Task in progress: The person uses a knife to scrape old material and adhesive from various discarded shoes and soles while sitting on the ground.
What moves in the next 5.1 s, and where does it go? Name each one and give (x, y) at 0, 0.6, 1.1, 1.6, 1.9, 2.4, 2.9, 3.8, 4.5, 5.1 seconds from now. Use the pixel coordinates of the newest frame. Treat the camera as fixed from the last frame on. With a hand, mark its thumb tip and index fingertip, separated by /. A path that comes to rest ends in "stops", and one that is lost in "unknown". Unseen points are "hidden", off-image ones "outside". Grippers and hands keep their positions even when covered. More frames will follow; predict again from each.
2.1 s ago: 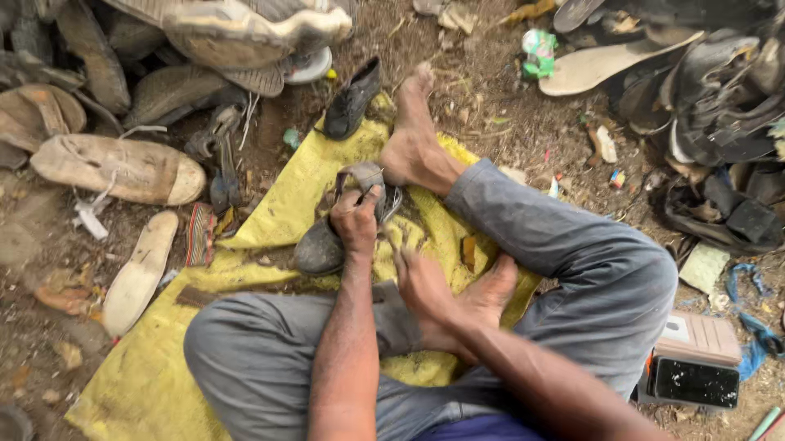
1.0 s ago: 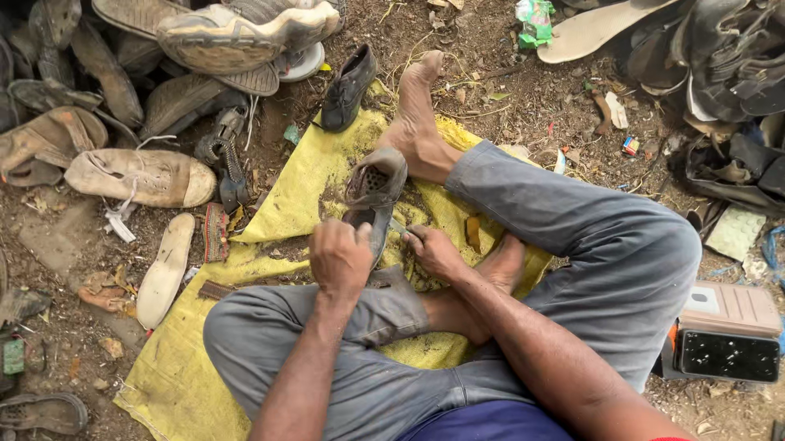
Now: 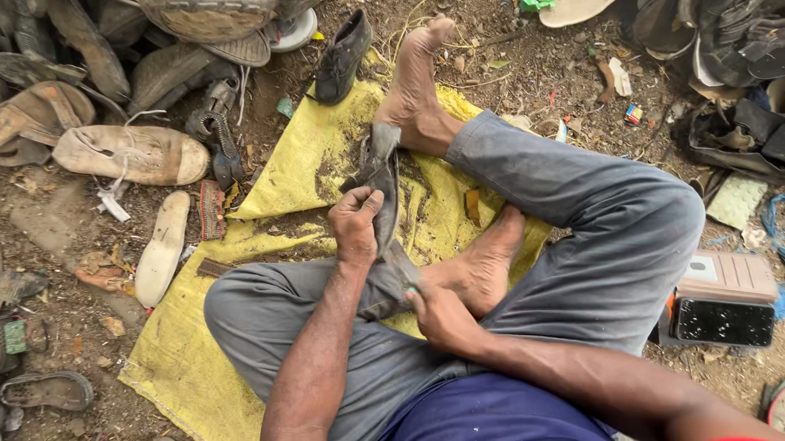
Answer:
knife with teal handle: (411, 292) (409, 295) (391, 204) (379, 206) (363, 222) (400, 231) (360, 239) (453, 225) (423, 222) (398, 233)
dark gray shoe with grid-pattern sole: (380, 196) (387, 207) (381, 200) (377, 191) (366, 181) (366, 175) (366, 175) (383, 195) outside hidden
dark gray shoe upper: hidden (338, 175) (320, 183) (316, 185) (308, 204) (312, 247) (299, 262) hidden hidden hidden
beige canvas lace-up shoe: (131, 154) (131, 154) (131, 154) (131, 154) (131, 154) (131, 154) (131, 154) (131, 154) (131, 154) (104, 176)
left hand: (380, 193)/(381, 193) (381, 195)/(351, 197) (357, 196)/(331, 197) (352, 200)/(329, 202) (325, 213)/(306, 222) (326, 253)/(309, 255) (308, 263)/(287, 262) (390, 160)/(348, 146) outside (107, 187)/(88, 159)
right hand: (410, 287)/(410, 284) (404, 297)/(404, 304) (399, 217)/(391, 189) (404, 238)/(384, 205) (379, 235)/(353, 213) (422, 242)/(419, 238) (380, 242)/(364, 240) (455, 235)/(443, 213) (431, 234)/(421, 209) (409, 244)/(400, 223)

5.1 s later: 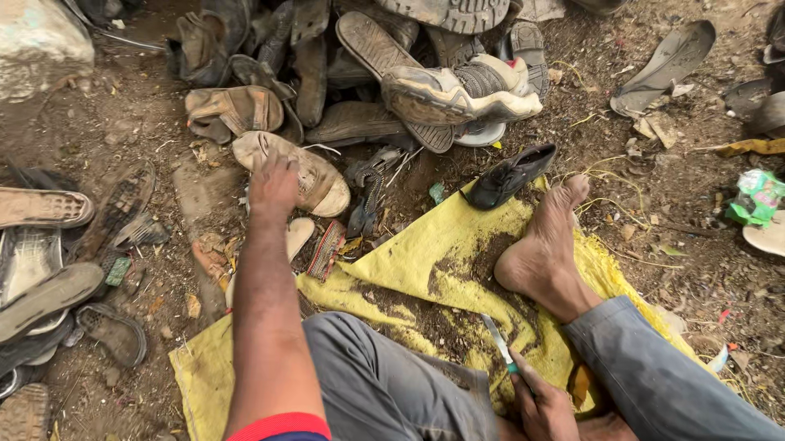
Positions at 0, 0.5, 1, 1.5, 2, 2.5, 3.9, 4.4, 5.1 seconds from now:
knife with teal handle: (508, 360) (514, 354) (556, 377) (533, 372) (488, 326) (483, 336) (486, 401) (484, 407) (539, 421)
beige canvas lace-up shoe: (292, 173) (309, 217) (448, 273) (463, 271) (467, 275) (468, 273) (506, 322) (504, 317) (538, 334)
left hand: (290, 183)/(290, 156) (325, 225)/(322, 223) (436, 305)/(438, 286) (453, 291)/(445, 303) (454, 294)/(447, 304) (457, 294)/(453, 298) (523, 348)/(525, 347) (498, 345)/(495, 346) (576, 402)/(571, 392)
right hand: (514, 378)/(514, 352) (524, 378)/(522, 350) (555, 402)/(564, 366) (535, 390)/(539, 369) (495, 350)/(498, 344) (486, 347)/(486, 342) (485, 415)/(487, 407) (477, 415)/(470, 424) (534, 426)/(529, 427)

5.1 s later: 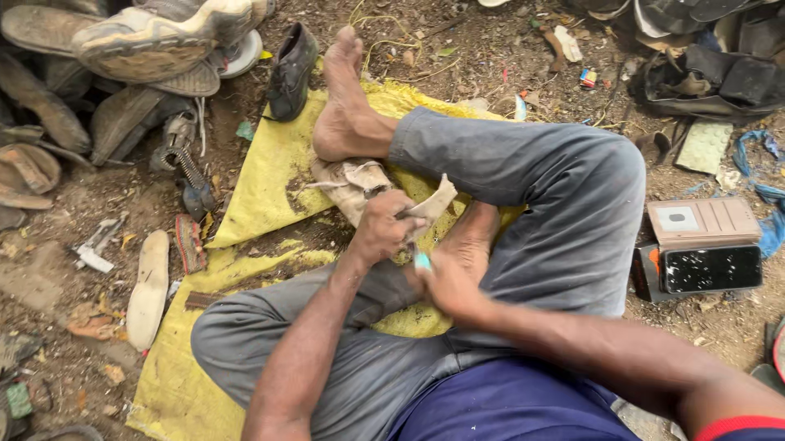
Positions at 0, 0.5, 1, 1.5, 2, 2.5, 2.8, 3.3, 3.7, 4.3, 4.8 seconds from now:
knife with teal handle: (421, 258) (419, 268) (433, 267) (419, 222) (392, 207) (394, 228) (384, 202) (392, 218) (389, 229) (363, 220) (357, 247)
beige canvas lace-up shoe: (365, 198) (380, 198) (383, 200) (329, 226) (309, 219) (318, 212) (322, 214) (319, 208) (317, 213) (321, 212) (326, 205)
left hand: (419, 224)/(411, 221) (424, 200)/(419, 204) (395, 237)/(400, 226) (402, 194)/(396, 194) (368, 184)/(362, 187) (347, 170)/(347, 162) (367, 180)/(357, 186) (358, 185)/(355, 191) (355, 181)/(352, 191) (346, 180)/(343, 182) (325, 166)/(331, 179)
right hand: (417, 265)/(419, 268) (417, 275)/(418, 283) (431, 269)/(433, 284) (419, 227)/(421, 226) (393, 213)/(398, 211) (391, 230)/(395, 230) (384, 205)/(385, 200) (391, 221)/(395, 213) (385, 229)/(391, 232) (364, 231)/(371, 230) (362, 260)/(367, 260)

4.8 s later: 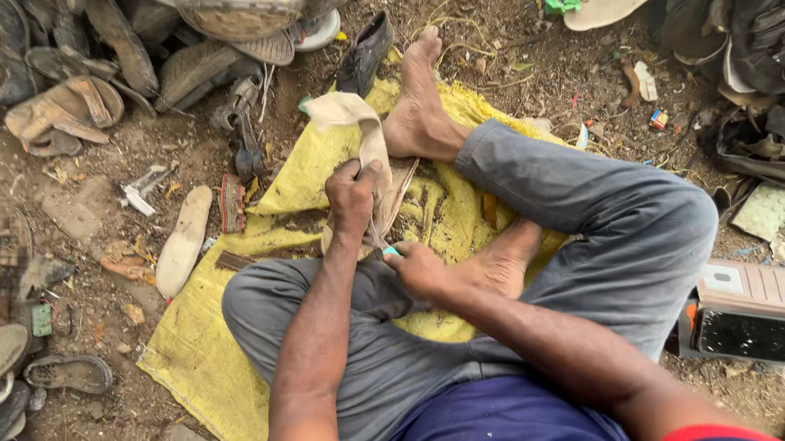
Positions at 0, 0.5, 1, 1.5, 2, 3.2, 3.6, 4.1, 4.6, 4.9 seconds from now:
knife with teal handle: (388, 249) (405, 255) (447, 251) (462, 222) (436, 205) (423, 216) (414, 230) (417, 248) (389, 245) (402, 282)
beige canvas lace-up shoe: (368, 202) (375, 202) (375, 211) (380, 177) (377, 175) (374, 169) (387, 172) (386, 172) (382, 174) (376, 176)
left hand: (376, 163)/(379, 177) (330, 176)/(323, 171) (368, 239)/(365, 237) (397, 209)/(393, 211) (400, 194)/(394, 203) (405, 193)/(397, 193) (406, 177)/(398, 183) (399, 178)/(397, 181) (390, 179)/(390, 185) (348, 228)/(346, 222)
right hand: (391, 263)/(394, 264) (410, 271)/(414, 262) (449, 261)/(455, 261) (463, 230)/(460, 217) (441, 215)/(433, 201) (422, 225)/(420, 217) (412, 242)/(413, 233) (411, 247)/(413, 236) (386, 254)/(394, 245) (404, 288)/(408, 277)

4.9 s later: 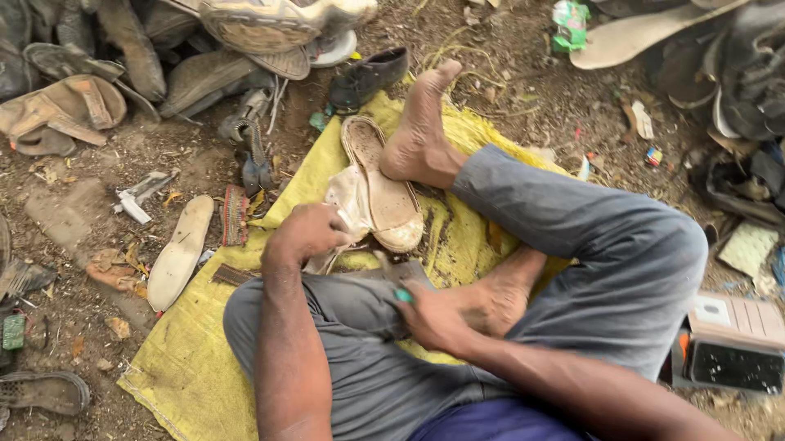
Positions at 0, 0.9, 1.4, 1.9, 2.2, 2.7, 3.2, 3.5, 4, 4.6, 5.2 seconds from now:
knife with teal handle: (400, 290) (387, 206) (385, 223) (414, 233) (435, 240) (426, 236) (433, 212) (429, 205) (432, 197) (436, 188) (403, 211)
beige canvas lace-up shoe: (381, 184) (373, 188) (370, 191) (361, 181) (367, 187) (367, 187) (378, 184) (392, 168) (392, 168) (358, 196) hidden
beige canvas shoe upper: (343, 211) (348, 229) (344, 242) (332, 250) (331, 247) (228, 232) (277, 223) (277, 223) hidden hidden hidden
tan insole: hidden hidden hidden hidden (367, 187) (367, 187) (371, 171) (341, 157) hidden hidden hidden
left hand: (352, 234)/(348, 228) (340, 190)/(342, 199) (333, 196)/(329, 203) (321, 209)/(319, 209) (316, 207)/(311, 209) (282, 201)/(275, 184) (376, 177)/(365, 181) (318, 166)/(309, 166) outside (366, 257)/(339, 225) (158, 2)/(48, 7)
right hand: (403, 296)/(406, 285) (394, 212)/(374, 195) (392, 240)/(373, 213) (380, 242)/(371, 232) (443, 251)/(425, 235) (445, 258)/(432, 239) (435, 219)/(433, 196) (435, 214)/(430, 192) (435, 224)/(434, 214) (440, 200)/(437, 179) (408, 223)/(396, 198)

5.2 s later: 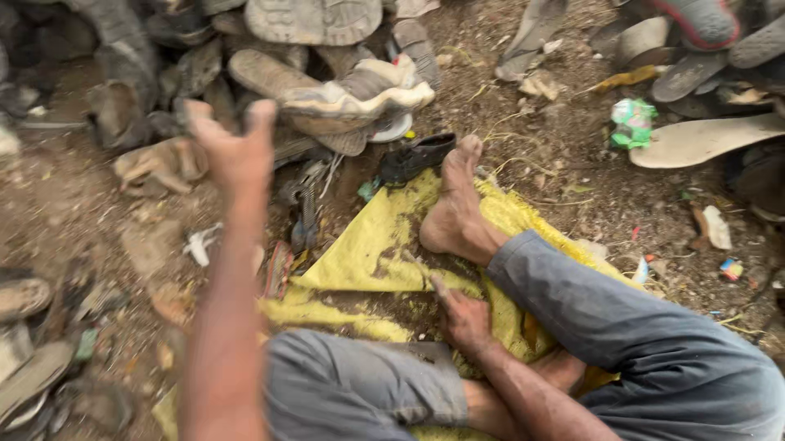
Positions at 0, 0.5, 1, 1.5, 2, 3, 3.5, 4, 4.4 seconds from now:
knife with teal handle: (439, 288) (434, 278) (444, 274) (447, 271) (481, 297) (567, 301) (448, 223) (369, 172) (400, 323)
gray and white sneaker with red lining: (356, 97) (289, 195) (336, 239) (320, 197) (371, 292) (458, 337) hidden hidden hidden
long brown treaded sole: (294, 98) (294, 98) (294, 98) (294, 98) (294, 98) (294, 98) (294, 98) (296, 103) (343, 263)
left hand: (267, 107)/(194, 106) (271, 200)/(225, 188) (357, 237)/(324, 208) (308, 165)/(291, 166) (275, 285)/(293, 271) (374, 287)/(377, 295) (367, 256)/(364, 260) (358, 248)/(354, 253) (352, 242)/(353, 247)
right hand: (443, 300)/(435, 274) (439, 301)/(430, 273) (445, 291)/(448, 266) (449, 287)/(450, 263) (473, 276)/(456, 289) (523, 313)/(543, 314) (394, 219)/(403, 222) (360, 137)/(366, 142) (411, 317)/(397, 309)

